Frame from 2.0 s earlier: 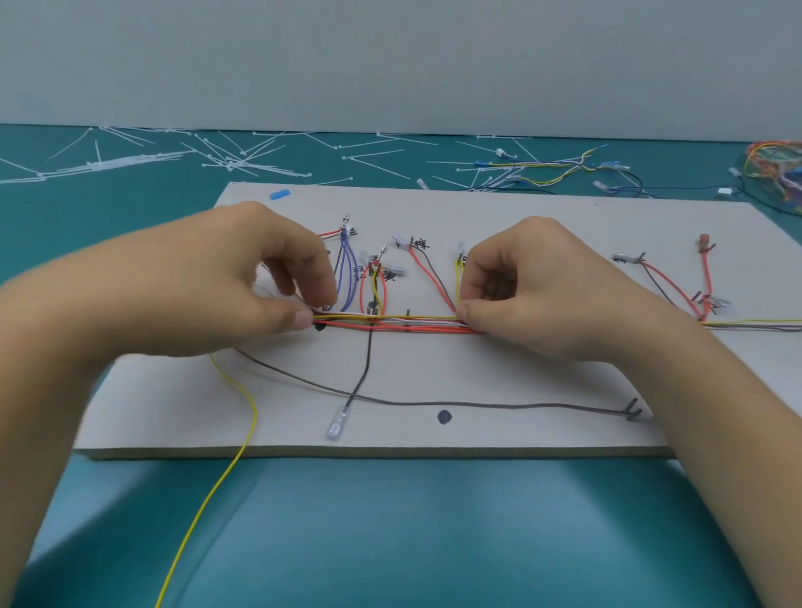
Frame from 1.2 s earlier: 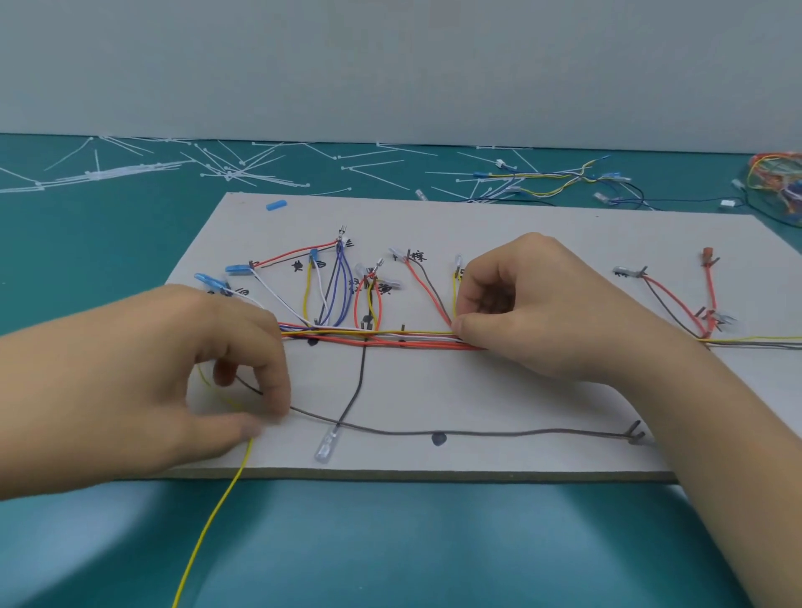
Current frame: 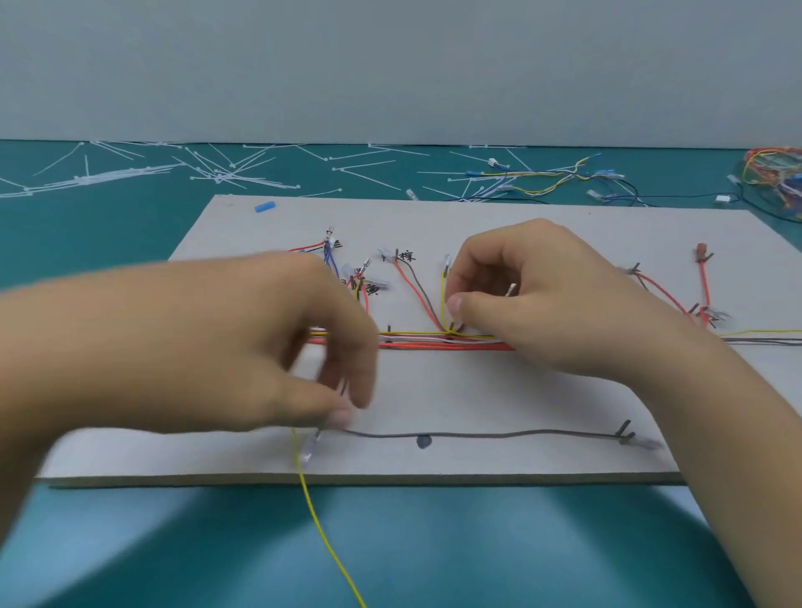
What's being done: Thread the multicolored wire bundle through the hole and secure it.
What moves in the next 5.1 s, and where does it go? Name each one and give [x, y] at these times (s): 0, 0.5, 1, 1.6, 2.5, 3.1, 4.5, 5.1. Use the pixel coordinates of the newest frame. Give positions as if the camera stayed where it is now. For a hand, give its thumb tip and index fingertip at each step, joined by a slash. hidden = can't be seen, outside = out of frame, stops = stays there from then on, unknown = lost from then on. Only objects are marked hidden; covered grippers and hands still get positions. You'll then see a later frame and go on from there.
long yellow wire with clear terminal: [308, 499] [303, 501] [303, 501] [497, 448] [496, 403] [493, 415] [451, 459] [425, 471]
right hand: [457, 304]/[457, 313] [450, 309]/[449, 320] [447, 312]/[449, 323] [456, 297]/[457, 310] [529, 409]/[542, 407] [521, 416]/[539, 419] [451, 360]/[439, 361] [446, 327]/[438, 336]

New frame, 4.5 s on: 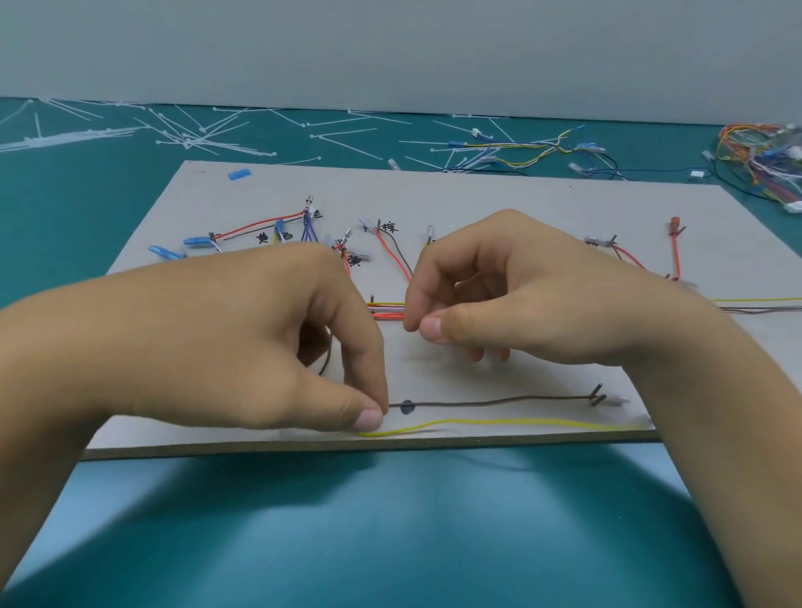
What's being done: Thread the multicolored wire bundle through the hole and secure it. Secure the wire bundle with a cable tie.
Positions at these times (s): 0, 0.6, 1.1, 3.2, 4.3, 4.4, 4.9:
long yellow wire with clear terminal: [432, 424] [407, 437] [407, 437] [407, 437] [319, 323] [318, 322] [327, 318]
white cable tie: hidden hidden hidden hidden [358, 307] [358, 307] [352, 279]
left hand: [390, 412]/[405, 403] [328, 233]/[324, 254] [196, 185]/[219, 184] [274, 398]/[285, 330] [275, 314]/[284, 293] [277, 313]/[281, 293] [231, 220]/[233, 215]
right hand: [433, 328]/[421, 329] [428, 296]/[420, 305] [422, 269]/[418, 274] [373, 217]/[372, 236] [341, 319]/[327, 326] [342, 319]/[326, 327] [340, 306]/[335, 288]

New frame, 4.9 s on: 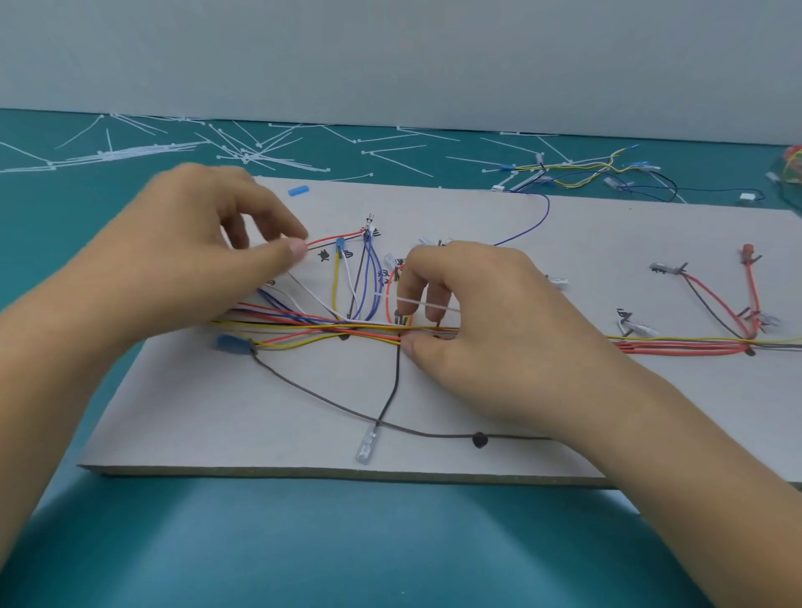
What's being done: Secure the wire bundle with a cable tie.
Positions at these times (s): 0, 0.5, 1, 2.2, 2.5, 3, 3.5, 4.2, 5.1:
long yellow wire with clear terminal: [393, 341] [393, 341] [396, 355] [474, 374] stops
white cable tie: [421, 303] [428, 302] [419, 309] [407, 302] [412, 295] [414, 278] [443, 256] [431, 253] [425, 262]
left hand: [303, 239]/[304, 235] [309, 258]/[303, 265] [316, 280]/[313, 272] [365, 363]/[351, 356] [373, 370]/[366, 329] [373, 291]/[381, 289] [362, 269]/[360, 284] [366, 285]/[365, 298] [369, 297]/[367, 313]
right hand: [407, 329]/[405, 312] [407, 312]/[413, 322] [423, 327]/[435, 336] [412, 303]/[435, 339] [440, 293]/[436, 326] [433, 271]/[417, 275] [447, 243]/[447, 224] [472, 231]/[448, 227] [463, 232]/[447, 232]

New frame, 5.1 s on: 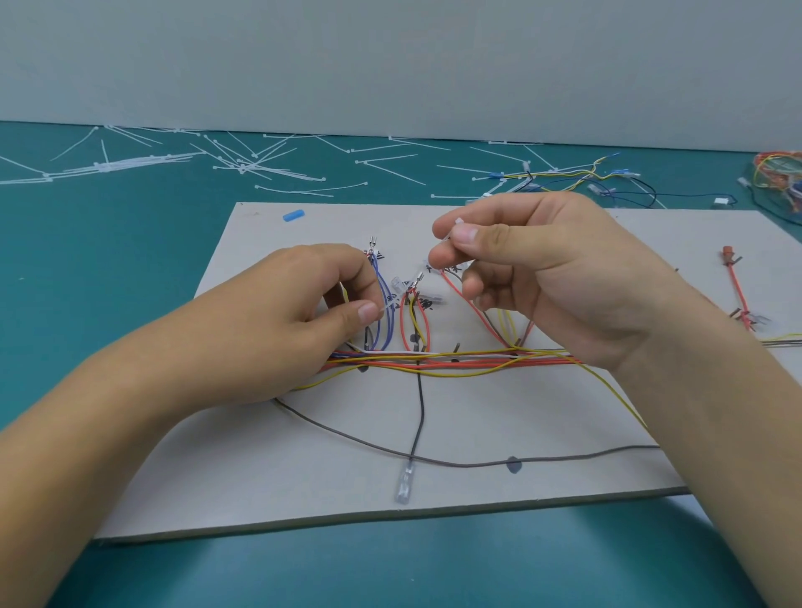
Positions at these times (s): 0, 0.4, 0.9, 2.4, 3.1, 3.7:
white cable tie: [424, 267] [422, 265] [422, 266] [413, 274] [403, 282] [389, 287]
left hand: [371, 301]/[370, 316] [371, 298]/[366, 325] [377, 305]/[371, 327] [354, 319]/[373, 329] [355, 333]/[361, 342] [362, 361]/[363, 354]
right hand: [459, 238]/[444, 239] [453, 233]/[441, 234] [444, 241]/[437, 230] [425, 257]/[409, 265] [420, 262]/[404, 265] [405, 268]/[385, 265]

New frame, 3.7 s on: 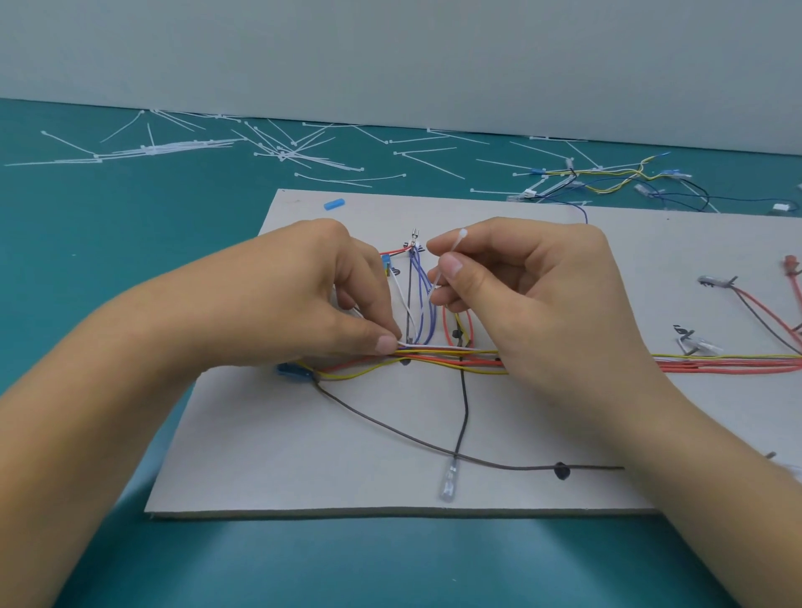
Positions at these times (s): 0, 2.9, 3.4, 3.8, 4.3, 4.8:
white cable tie: [437, 281] [404, 317] [399, 320] [406, 320] [412, 330] [411, 343]
left hand: [408, 354]/[409, 347] [409, 355]/[402, 375] [408, 379]/[408, 368] [394, 362]/[403, 362] [403, 359]/[413, 341] [407, 324]/[412, 336]
right hand: [454, 262]/[435, 258] [407, 327]/[400, 331] [405, 326]/[400, 330] [410, 322]/[402, 330] [419, 317]/[417, 321] [420, 324]/[413, 329]

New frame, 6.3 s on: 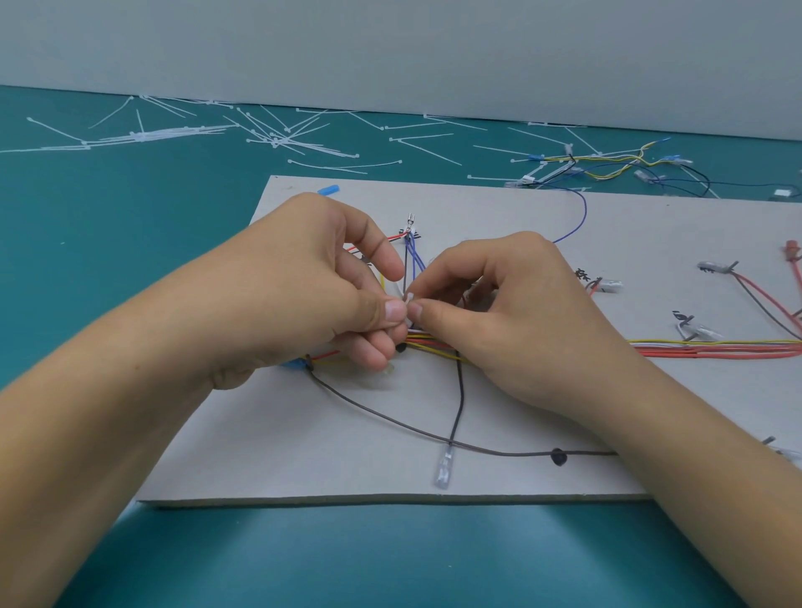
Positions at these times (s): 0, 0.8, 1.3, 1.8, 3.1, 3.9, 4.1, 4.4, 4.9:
left hand: [394, 311]/[389, 287] [395, 307]/[389, 287] [403, 313]/[395, 302] [408, 314]/[412, 313] [416, 312]/[404, 310] [404, 324]/[400, 319] [404, 326]/[400, 319] [413, 331]/[400, 320] [411, 326]/[394, 330]
right hand: [416, 309]/[414, 314] [415, 302]/[417, 314] [424, 301]/[427, 312] [423, 296]/[427, 303] [416, 281]/[417, 288] [409, 271]/[411, 271] [415, 284]/[423, 289] [408, 306]/[413, 314] [413, 304]/[416, 312]

